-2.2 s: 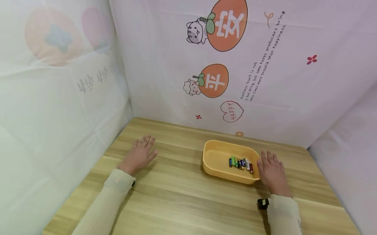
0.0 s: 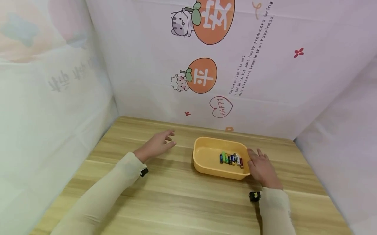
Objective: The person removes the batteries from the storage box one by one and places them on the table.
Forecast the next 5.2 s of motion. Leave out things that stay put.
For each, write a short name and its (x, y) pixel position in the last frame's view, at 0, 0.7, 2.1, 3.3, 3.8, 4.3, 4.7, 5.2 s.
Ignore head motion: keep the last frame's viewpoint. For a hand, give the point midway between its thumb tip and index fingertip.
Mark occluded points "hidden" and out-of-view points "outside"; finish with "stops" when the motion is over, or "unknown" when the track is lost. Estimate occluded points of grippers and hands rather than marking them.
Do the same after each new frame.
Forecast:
left hand: (180, 136) (199, 141) (225, 153) (222, 159) stops

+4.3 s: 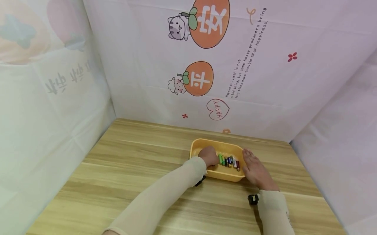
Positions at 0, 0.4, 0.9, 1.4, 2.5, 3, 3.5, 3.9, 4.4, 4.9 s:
dark blue battery: (217, 163) (217, 163) (216, 162) (218, 162) (217, 161) (217, 156) (209, 155) (204, 155) (203, 154) (197, 152)
left hand: (219, 161) (220, 160) (219, 159) (221, 159) (224, 160) (222, 155) (214, 153) (209, 153) (208, 152) (202, 150)

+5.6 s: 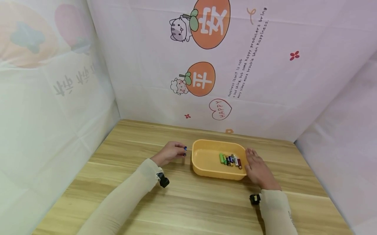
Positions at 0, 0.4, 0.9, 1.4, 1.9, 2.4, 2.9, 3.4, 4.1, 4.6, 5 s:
dark blue battery: (185, 151) (176, 152) (173, 154) stops
left hand: (189, 150) (180, 151) (177, 153) (176, 154) (176, 154) (176, 154) (176, 154) (176, 153) (194, 143) (207, 145) (212, 147)

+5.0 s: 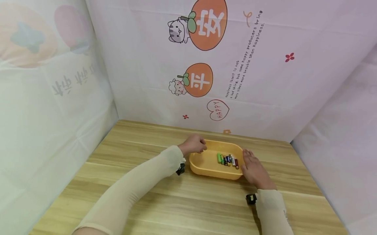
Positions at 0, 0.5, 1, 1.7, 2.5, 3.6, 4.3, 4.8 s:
left hand: (209, 147) (217, 151) (221, 153) (219, 156) (220, 157) (222, 158) (220, 157) (221, 154)

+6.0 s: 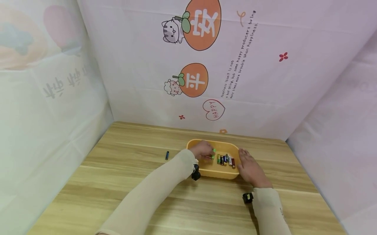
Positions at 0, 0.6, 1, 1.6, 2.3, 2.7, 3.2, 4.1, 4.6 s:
bright green battery: (214, 154) (213, 153) (210, 153) (207, 151) (199, 147) (191, 146) (184, 145) (169, 148) (165, 150)
left hand: (218, 154) (218, 153) (215, 152) (212, 150) (204, 146) (196, 144) (189, 144) (173, 146) (169, 149)

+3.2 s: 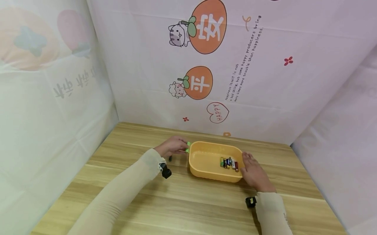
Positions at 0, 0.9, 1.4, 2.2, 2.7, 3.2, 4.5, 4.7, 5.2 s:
bright green battery: (188, 147) (172, 149) (168, 151) (168, 153) stops
left hand: (193, 146) (177, 147) (173, 150) (172, 152) (173, 153) (171, 155) (171, 151) (172, 149) (177, 149)

